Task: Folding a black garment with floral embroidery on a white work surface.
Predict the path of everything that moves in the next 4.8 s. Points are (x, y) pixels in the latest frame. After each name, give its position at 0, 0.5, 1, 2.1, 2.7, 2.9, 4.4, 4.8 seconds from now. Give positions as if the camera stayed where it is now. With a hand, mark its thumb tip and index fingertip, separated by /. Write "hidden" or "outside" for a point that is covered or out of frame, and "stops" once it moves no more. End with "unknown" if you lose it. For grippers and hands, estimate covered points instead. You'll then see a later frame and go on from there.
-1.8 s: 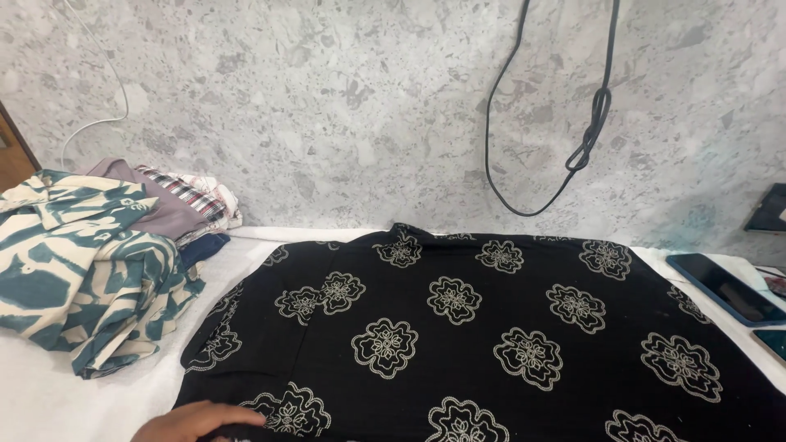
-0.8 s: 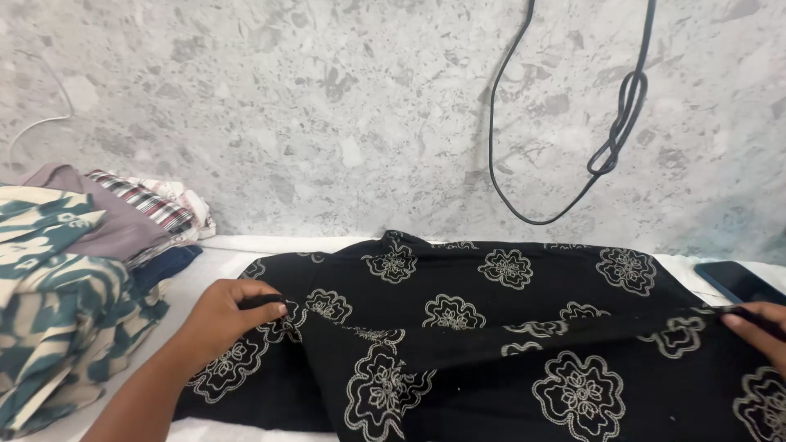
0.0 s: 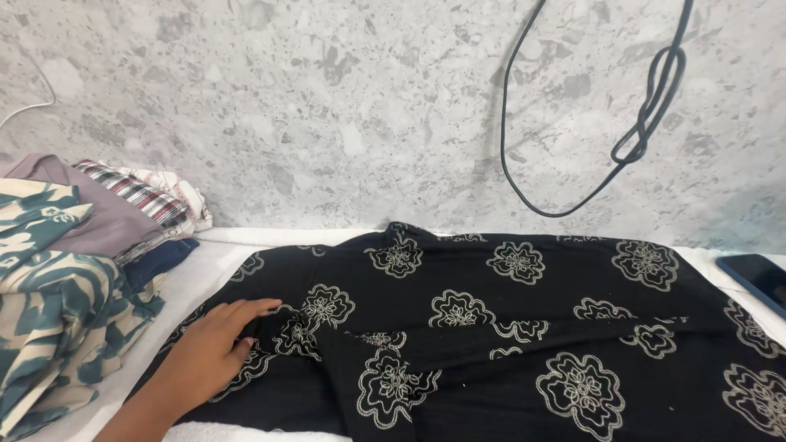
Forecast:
black garment with floral embroidery: (473, 350) (471, 345) (476, 346) (474, 339) (470, 341) (470, 341) (461, 335) (456, 336)
left hand: (255, 345)/(275, 301) (314, 358)/(332, 312) (343, 306)/(346, 289) (273, 356)/(300, 338) (289, 337)/(293, 330) (419, 350)/(424, 308) (201, 340)/(190, 355) (191, 346)/(183, 348)

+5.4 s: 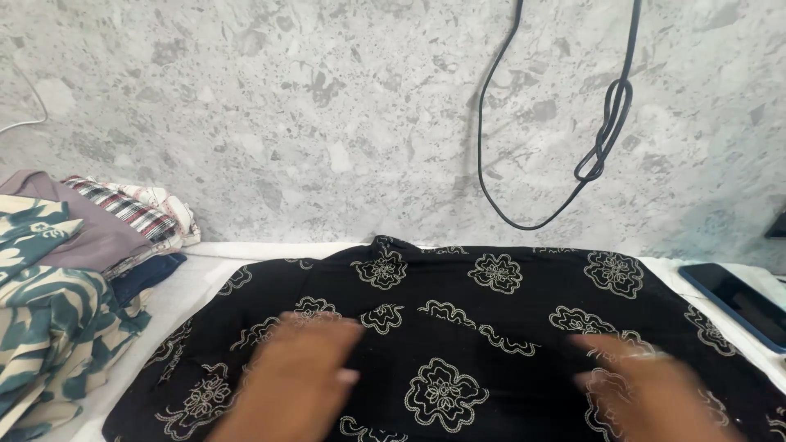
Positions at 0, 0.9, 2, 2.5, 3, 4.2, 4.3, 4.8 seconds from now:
black garment with floral embroidery: (454, 356) (454, 356) (454, 356) (444, 328) (447, 330) (438, 352) (445, 352) (450, 356)
left hand: (346, 379)/(344, 326) (371, 371)/(361, 319) (316, 286)/(314, 271) (348, 269)/(343, 251) (335, 277)/(329, 267) (302, 329)/(297, 308) (301, 333)/(305, 301) (380, 392)/(385, 370)
right hand: (594, 380)/(594, 339) (544, 368)/(545, 323) (620, 291)/(625, 278) (576, 273)/(556, 244) (613, 289)/(621, 275) (586, 305)/(560, 279) (611, 312)/(588, 288) (674, 366)/(663, 326)

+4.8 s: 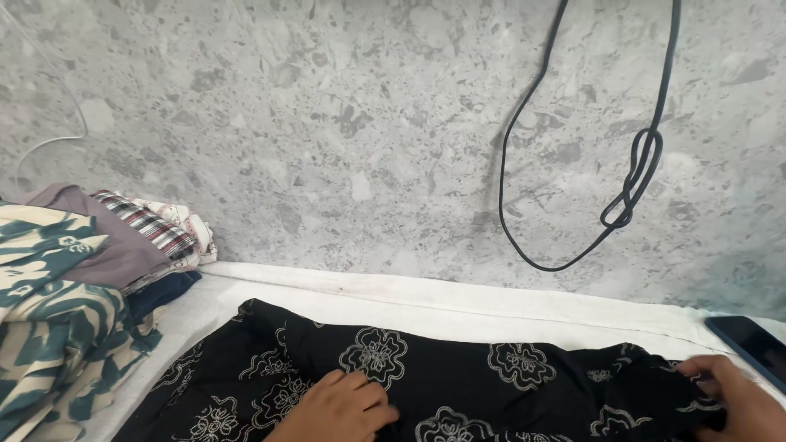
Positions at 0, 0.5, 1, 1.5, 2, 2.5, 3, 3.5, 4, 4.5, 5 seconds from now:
black garment with floral embroidery: (457, 398) (447, 406) (448, 409) (438, 414) (435, 407) (447, 407) stops
left hand: (383, 437)/(389, 412) outside (283, 336)/(270, 342) (257, 317)/(235, 341) (271, 337)/(257, 345) (309, 321)/(306, 311) (443, 408)/(431, 347) (323, 391)/(285, 342) (354, 361)/(327, 324) (420, 433)/(405, 363) (421, 434)/(409, 365)
right hand: (698, 425)/(686, 380) (693, 426)/(689, 418) (649, 374)/(653, 374) (693, 369)/(686, 365) (694, 368)/(693, 372) (650, 345)/(643, 326) (503, 390)/(506, 346) (598, 409)/(567, 376) (579, 382)/(589, 352) (543, 409)/(554, 361) (637, 420)/(620, 380)

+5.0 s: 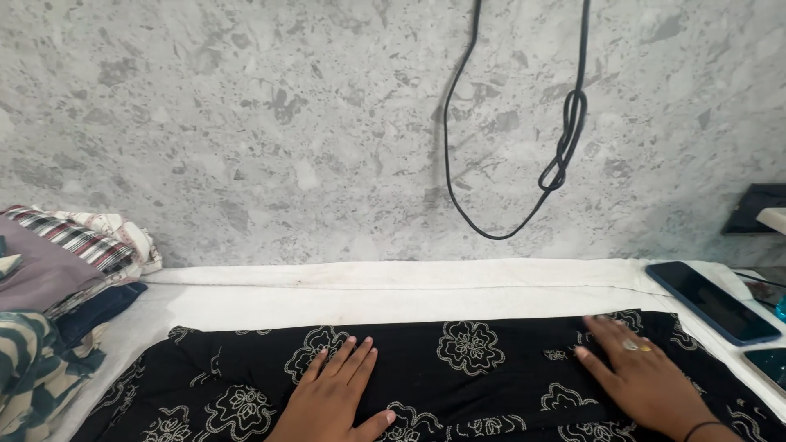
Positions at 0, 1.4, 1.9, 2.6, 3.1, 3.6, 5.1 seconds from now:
black garment with floral embroidery: (424, 388) (416, 390) (454, 384) (402, 398) (403, 381) (408, 379) (398, 389)
left hand: (388, 412)/(369, 347) (584, 431)/(584, 392) (583, 429)/(587, 387) (465, 309)/(517, 318) (495, 357)/(496, 345) (465, 346)/(437, 337) outside/(604, 413)
right hand: (596, 370)/(581, 335) (676, 389)/(696, 403) (735, 384)/(732, 377) (558, 331)/(549, 291) (549, 365)/(536, 324) (515, 382)/(528, 334) (570, 309)/(575, 336)

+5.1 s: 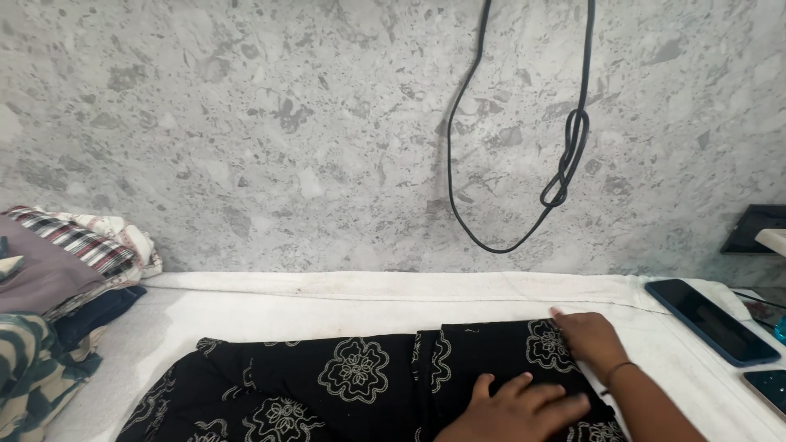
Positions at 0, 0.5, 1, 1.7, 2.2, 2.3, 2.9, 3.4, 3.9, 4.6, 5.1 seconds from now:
black garment with floral embroidery: (387, 393) (377, 387) (423, 387) (417, 393) stops
left hand: outside/(587, 414) (490, 366)/(440, 324) (490, 368)/(454, 324) (514, 375)/(483, 323) (509, 379)/(472, 330) (514, 373)/(478, 327) (503, 373)/(469, 322) (535, 398)/(506, 336) (536, 410)/(508, 341) (485, 420)/(467, 356) (479, 421)/(463, 355)
right hand: (555, 314)/(560, 341) (541, 348)/(571, 369) (595, 341)/(616, 349) (532, 358)/(519, 322) (585, 337)/(600, 316) (571, 341)/(584, 313) (561, 340)/(571, 312) (567, 334)/(574, 311) (539, 353)/(542, 319) (532, 359)/(534, 319) (596, 331)/(622, 355)

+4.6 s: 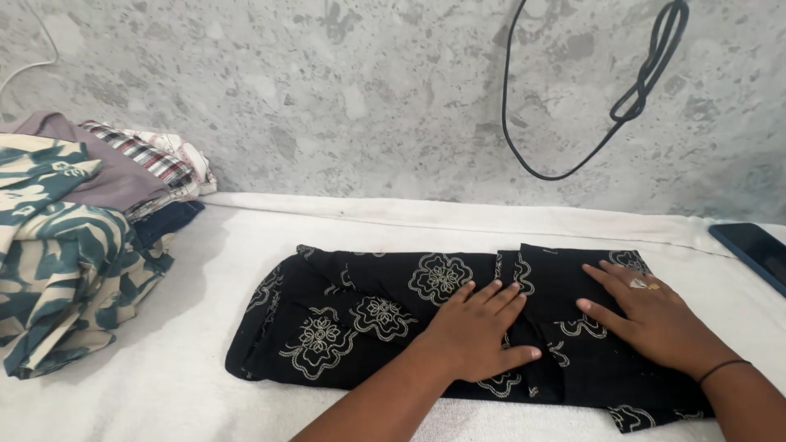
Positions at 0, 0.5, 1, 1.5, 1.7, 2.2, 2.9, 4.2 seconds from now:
black garment with floral embroidery: (464, 324) (464, 324) (544, 317) (538, 315) (533, 313) (473, 322) (468, 311) (462, 300)
left hand: (537, 353)/(519, 295) (530, 353)/(515, 295) (536, 355)/(524, 297) (451, 216)/(474, 234) (411, 196)/(447, 232) (431, 207)/(490, 261) (402, 276)/(395, 281) (409, 283)/(392, 277)
right hand: (587, 305)/(592, 268) (662, 285)/(686, 313) (751, 282)/(748, 290) unknown

